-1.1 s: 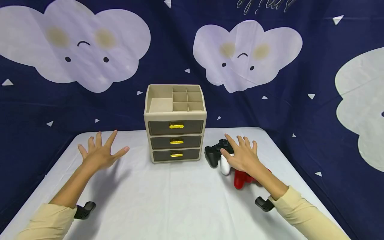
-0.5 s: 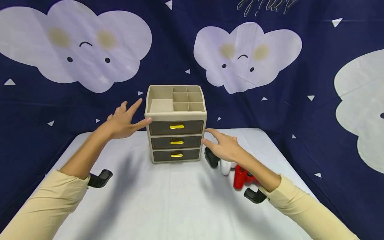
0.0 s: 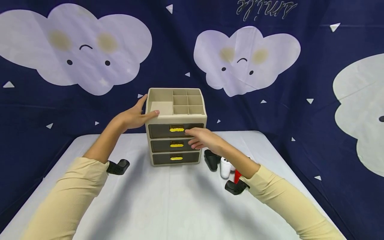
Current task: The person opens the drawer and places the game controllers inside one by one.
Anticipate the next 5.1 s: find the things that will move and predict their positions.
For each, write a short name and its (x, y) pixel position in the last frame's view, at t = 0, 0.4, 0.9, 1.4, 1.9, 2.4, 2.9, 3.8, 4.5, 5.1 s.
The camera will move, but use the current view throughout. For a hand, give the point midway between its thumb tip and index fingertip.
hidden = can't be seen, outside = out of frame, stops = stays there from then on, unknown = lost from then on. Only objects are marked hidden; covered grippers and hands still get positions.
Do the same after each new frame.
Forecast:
translucent gray drawer with gold handle: (176, 130) (176, 130) (176, 131) (176, 135) (176, 148) (177, 159) stops
red game controller: (239, 176) (239, 176) (239, 176) (239, 176) (239, 176) (239, 176) (239, 176) (239, 176) (239, 176) (252, 183)
right hand: (185, 132) (180, 130) (180, 131) (181, 137) (182, 149) (183, 162) (188, 164) (238, 147) (258, 166) (258, 176)

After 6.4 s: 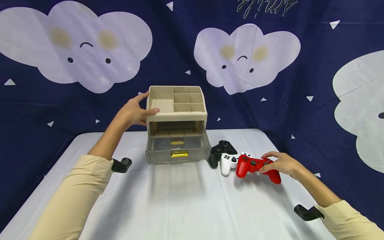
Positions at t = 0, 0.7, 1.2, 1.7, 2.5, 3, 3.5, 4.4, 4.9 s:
red game controller: (258, 165) (252, 136) (235, 120) (207, 118) (181, 126) (176, 131) (176, 134) (176, 138) (176, 138)
right hand: (263, 164) (256, 134) (238, 118) (211, 116) (186, 123) (180, 128) (181, 131) (181, 137) (181, 134)

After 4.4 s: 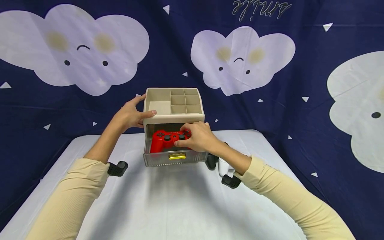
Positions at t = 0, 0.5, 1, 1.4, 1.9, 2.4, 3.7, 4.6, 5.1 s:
translucent gray drawer with gold handle: (176, 157) (176, 157) (176, 157) (176, 157) (176, 157) (175, 157) (175, 142) (174, 130) (174, 130)
red game controller: (172, 139) (173, 138) (173, 126) stops
right hand: (178, 138) (178, 135) (177, 129) (175, 141) (181, 168) (183, 164) (178, 144) (177, 132) (177, 131)

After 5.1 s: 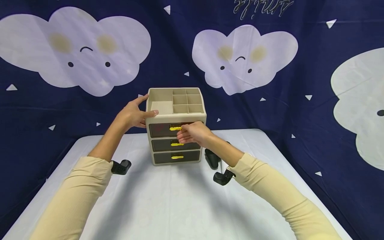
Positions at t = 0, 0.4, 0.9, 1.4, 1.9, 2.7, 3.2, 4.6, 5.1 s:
translucent gray drawer with gold handle: (176, 145) (176, 145) (176, 144) (176, 145) (177, 151) (177, 167) (178, 172) stops
right hand: (179, 131) (182, 140) (181, 148) (179, 148) (181, 155) (182, 172) (183, 178) (217, 146) (235, 145)

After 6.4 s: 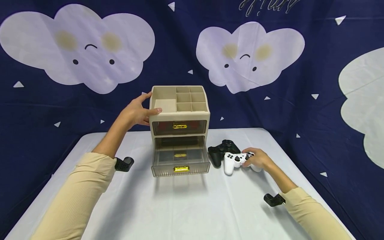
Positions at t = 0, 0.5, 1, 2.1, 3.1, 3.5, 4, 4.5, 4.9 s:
white game controller: (242, 159) (244, 157) (241, 145) (202, 138) (180, 146) (178, 149) stops
right hand: (244, 160) (247, 158) (244, 146) (206, 139) (184, 147) (182, 150) stops

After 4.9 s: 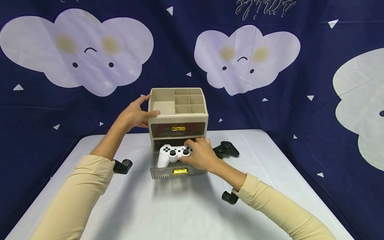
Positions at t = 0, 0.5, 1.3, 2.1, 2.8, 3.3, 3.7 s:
right hand: (183, 153) (182, 152) (180, 160) (186, 180) (184, 177) stops

